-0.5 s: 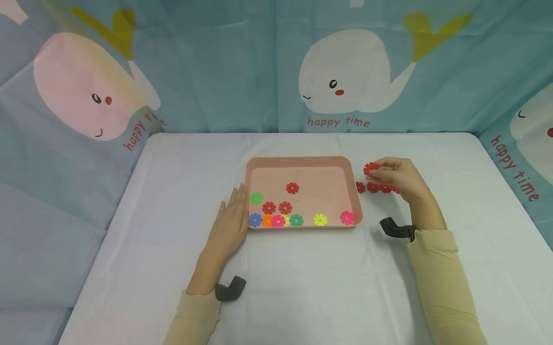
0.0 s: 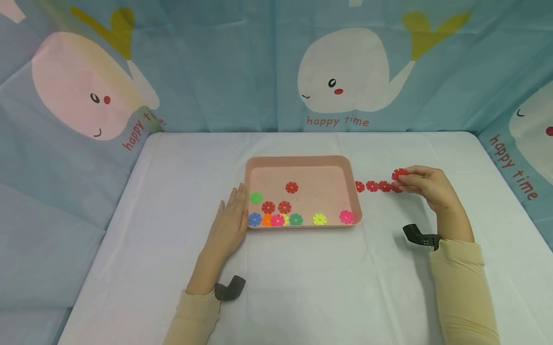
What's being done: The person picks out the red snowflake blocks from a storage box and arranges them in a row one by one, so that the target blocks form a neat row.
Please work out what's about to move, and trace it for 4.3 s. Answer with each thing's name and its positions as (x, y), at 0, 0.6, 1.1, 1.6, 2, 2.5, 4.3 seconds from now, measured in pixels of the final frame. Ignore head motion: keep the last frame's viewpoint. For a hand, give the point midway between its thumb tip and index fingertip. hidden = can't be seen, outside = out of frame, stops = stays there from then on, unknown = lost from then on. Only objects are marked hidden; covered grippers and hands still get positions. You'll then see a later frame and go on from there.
red snowflake block: (400, 175) (429, 182) (441, 187) (439, 188) stops
right hand: (396, 175) (428, 182) (440, 187) (441, 187) (447, 189) (442, 183) (337, 167)

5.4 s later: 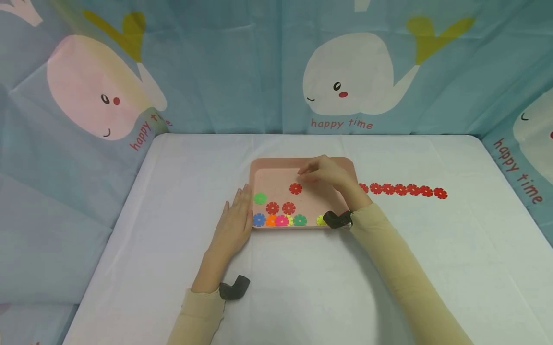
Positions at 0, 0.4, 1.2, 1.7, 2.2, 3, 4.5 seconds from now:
red snowflake block: (296, 189) (295, 189) (298, 192) (310, 188) (328, 183) (356, 179) (419, 189)
right hand: (295, 176) (289, 187) (292, 192) (306, 188) (324, 183) (353, 179) (419, 190)

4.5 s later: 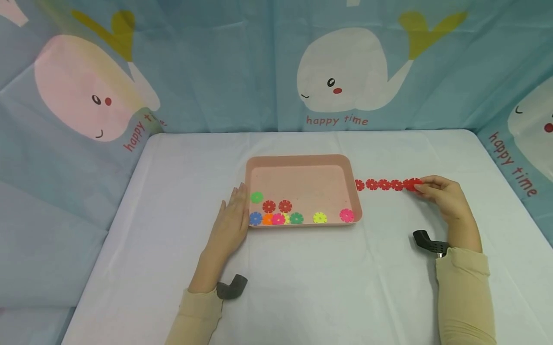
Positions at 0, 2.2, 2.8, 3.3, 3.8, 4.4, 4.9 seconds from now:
red snowflake block: (415, 184) (449, 187) stops
right hand: (414, 185) (456, 187) (426, 173) (369, 172) (320, 181) (283, 198) (281, 208)

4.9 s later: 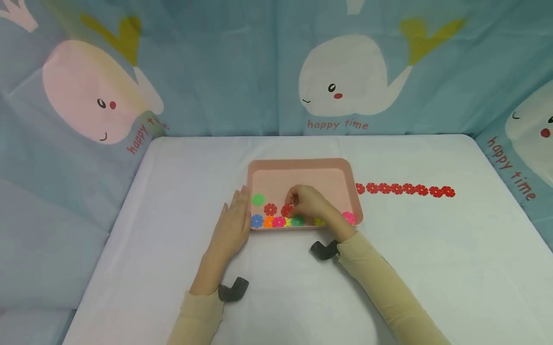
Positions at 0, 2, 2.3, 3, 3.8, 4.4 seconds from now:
red snowflake block: (287, 211) (463, 191) stops
right hand: (282, 211) (468, 185) unknown

